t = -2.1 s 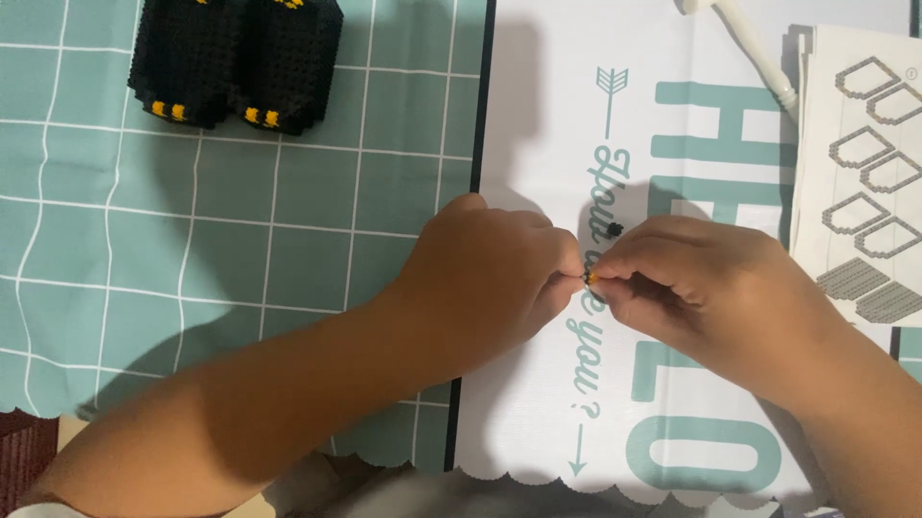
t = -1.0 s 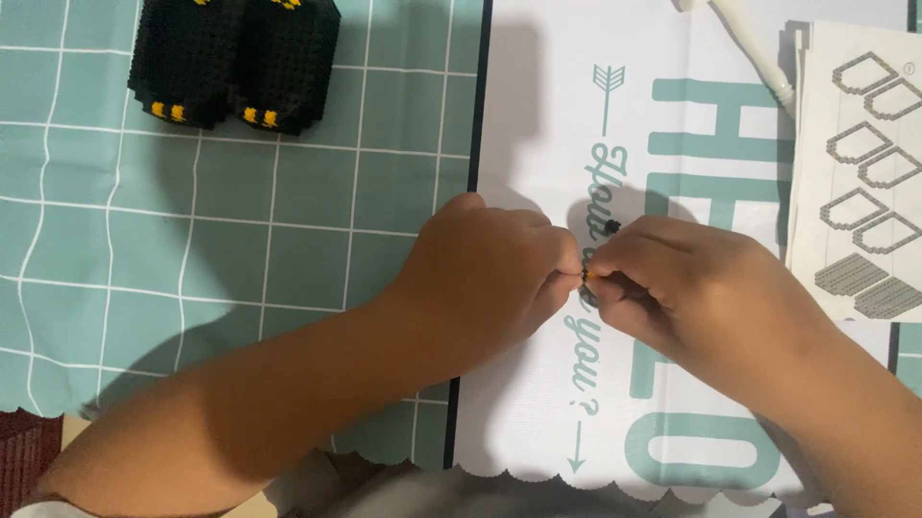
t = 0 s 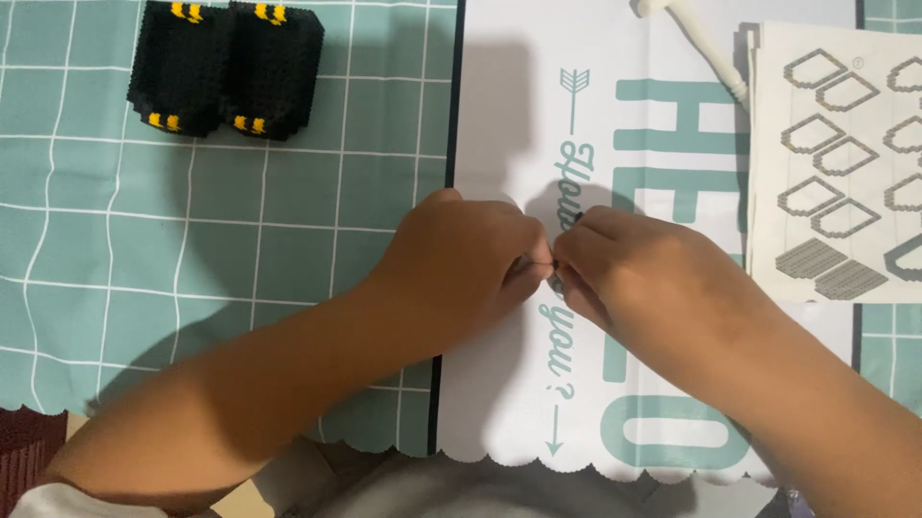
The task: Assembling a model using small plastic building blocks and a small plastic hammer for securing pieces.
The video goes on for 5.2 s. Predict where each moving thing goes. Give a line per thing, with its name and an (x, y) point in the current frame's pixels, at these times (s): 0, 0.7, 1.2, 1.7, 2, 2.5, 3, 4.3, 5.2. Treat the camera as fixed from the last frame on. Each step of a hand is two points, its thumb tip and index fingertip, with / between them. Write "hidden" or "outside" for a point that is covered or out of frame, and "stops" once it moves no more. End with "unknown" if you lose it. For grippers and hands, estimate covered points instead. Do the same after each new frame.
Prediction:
left hand: (535, 263)/(526, 280) (542, 270)/(529, 275) (536, 259)/(534, 275) (531, 261)/(530, 282) (544, 267)/(532, 275) (543, 271)/(531, 269) (543, 275)/(527, 275) (539, 271)/(527, 277) (533, 267)/(529, 253)
right hand: (570, 267)/(594, 287) (576, 273)/(562, 262) (565, 275)/(560, 275) (560, 272)/(572, 280) (609, 264)/(581, 227) (572, 284)/(565, 275) (568, 273)/(568, 261) (564, 266)/(564, 269) (593, 235)/(586, 214)

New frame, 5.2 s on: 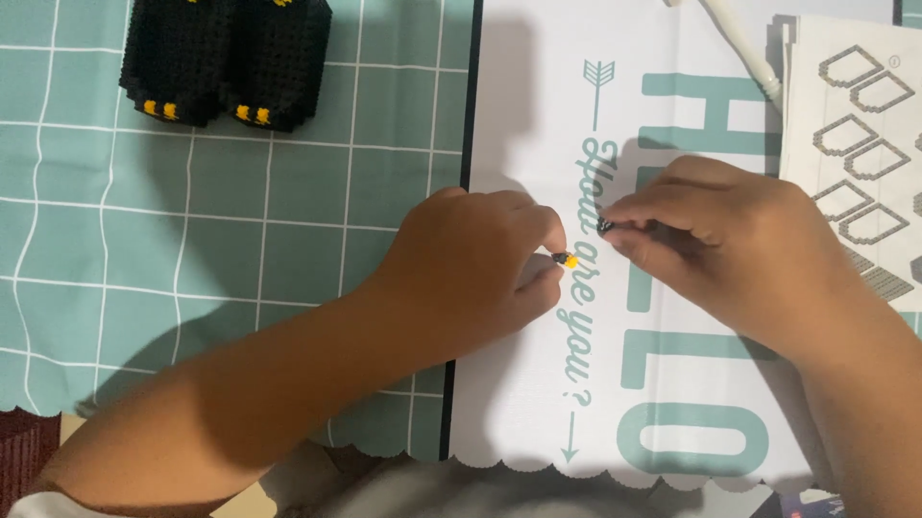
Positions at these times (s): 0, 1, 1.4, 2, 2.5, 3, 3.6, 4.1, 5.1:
small white plastic hammer: (730, 32) (735, 29) (861, 27) (664, 149) (652, 146) (630, 168) (664, 153) (632, 175) (673, 162)
tiny yellow block: (571, 260) (574, 261) (539, 174) (541, 174) (544, 185) stops
tiny black block: (560, 258) (563, 264) (529, 176) (532, 164) (536, 180) stops
left hand: (553, 269)/(549, 254) (557, 274)/(556, 262) (523, 183)/(516, 191) (514, 184)/(529, 149) (524, 189)/(533, 186) (511, 173)/(470, 195) (513, 175)/(478, 203) (518, 179)/(501, 205) (512, 177)/(486, 209)
right hand: (617, 237)/(611, 215) (767, 85)/(773, 54) (869, 62)/(830, 64) (735, 164)/(699, 198) (727, 167)/(715, 167) (706, 198)/(699, 187) (734, 203)/(718, 179) (723, 193)/(705, 198) (741, 190)/(722, 204)

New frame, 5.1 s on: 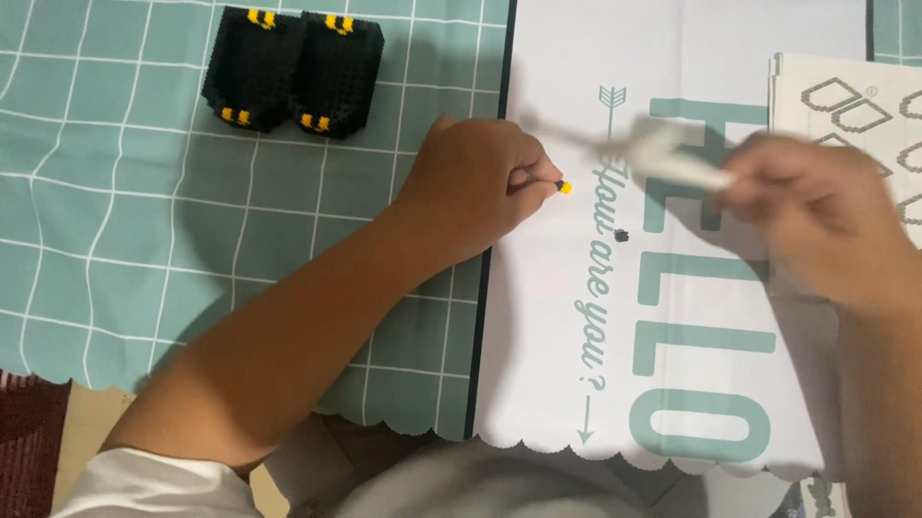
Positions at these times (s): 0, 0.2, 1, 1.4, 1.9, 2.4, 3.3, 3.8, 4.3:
small white plastic hammer: (680, 167) (678, 168) (713, 119) (706, 117) (706, 117) (706, 117) (706, 117) (706, 117) (663, 169)
tiny yellow block: (566, 189) (564, 188) (571, 195) (597, 249) (596, 247) (595, 247) (595, 248) (584, 215) (573, 196)
tiny black block: (559, 184) (558, 184) (562, 197) (588, 249) (590, 247) hidden hidden hidden (566, 197)
tiny black block: (621, 235) (621, 235) (621, 235) (621, 236) (611, 257) (604, 253) (602, 253) (591, 213) hidden
left hand: (539, 179)/(516, 205) (539, 180)/(509, 204) (560, 218)/(555, 196) (584, 256)/(574, 249) (579, 251)/(566, 264) (580, 248)/(561, 266) (576, 247)/(560, 267) (575, 222)/(553, 233) (560, 200)/(516, 210)
right hand: (739, 192)/(723, 204) (736, 186)/(722, 225) (725, 185)/(744, 131) (633, 251)/(628, 228) (624, 266)/(620, 251) (618, 258)/(611, 244) (616, 256)/(611, 245) (740, 181)/(767, 133) (708, 151)/(724, 153)

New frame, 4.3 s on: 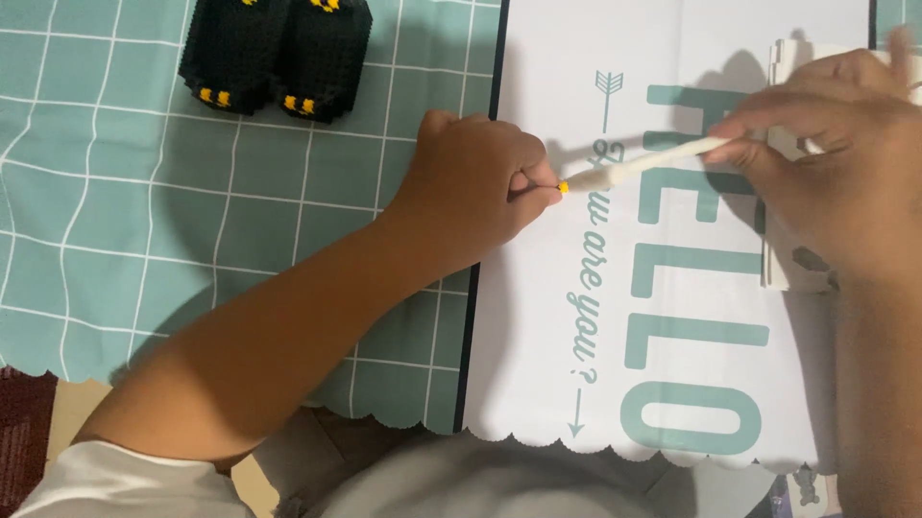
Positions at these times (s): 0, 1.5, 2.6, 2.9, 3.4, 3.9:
small white plastic hammer: (655, 160) (688, 162) (659, 152) (658, 159) (652, 157) (684, 96)
tiny black block: hidden (573, 184) (559, 203) stops
left hand: (550, 192)/(505, 202) (552, 192)/(534, 210) (550, 217)/(550, 195) stops
right hand: (701, 142)/(717, 143) (703, 144)/(728, 133) (697, 146)/(710, 136) (702, 143)/(714, 136) (693, 147)/(714, 140) (750, 114)/(751, 120)

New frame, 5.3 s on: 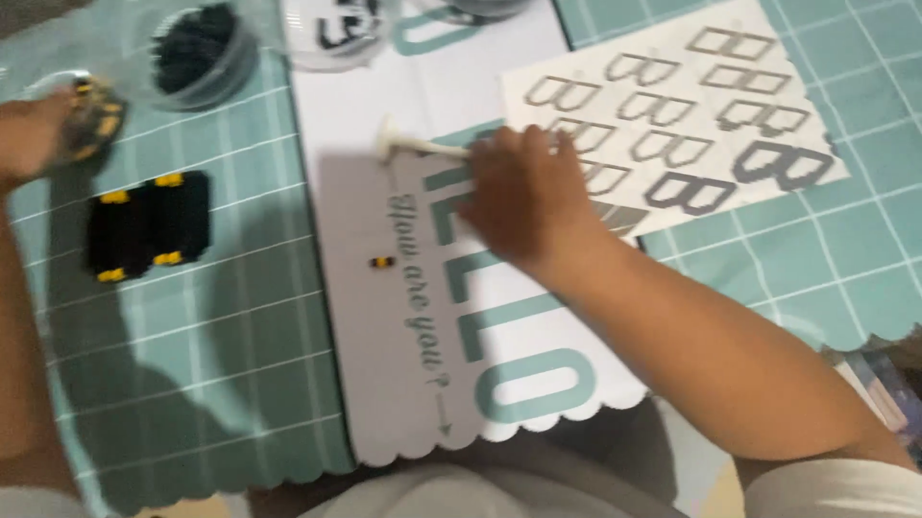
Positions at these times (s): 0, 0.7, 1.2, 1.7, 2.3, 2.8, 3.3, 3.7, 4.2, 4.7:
left hand: (94, 82)/(96, 124) (181, 151)/(179, 164) (218, 189)/(216, 194) (240, 196)/(237, 194) (146, 106)/(142, 102) (8, 124)/(14, 123) (12, 106)/(24, 99) (62, 60)/(56, 53) (211, 76)/(218, 62) (216, 72)/(230, 56)

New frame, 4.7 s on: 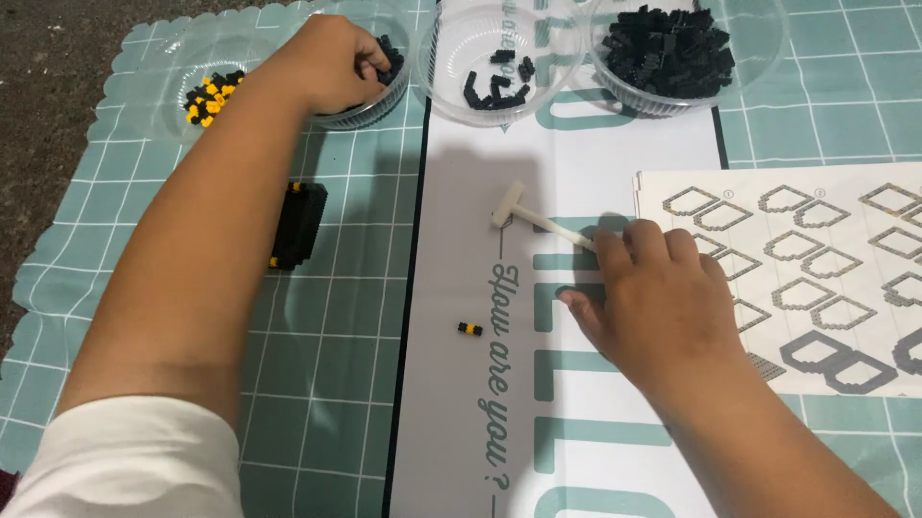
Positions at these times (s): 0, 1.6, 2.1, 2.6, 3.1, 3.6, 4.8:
small black building piece: hidden hidden hidden hidden (507, 296) (527, 298) (486, 253)
left hand: (369, 88)/(385, 76) (384, 126)/(388, 103) unknown
right hand: (568, 298)/(609, 235) (558, 303)/(601, 256) (568, 298)/(604, 237) (565, 300)/(606, 239) (558, 302)/(590, 238) (516, 307)/(527, 301) (529, 298)/(545, 319)

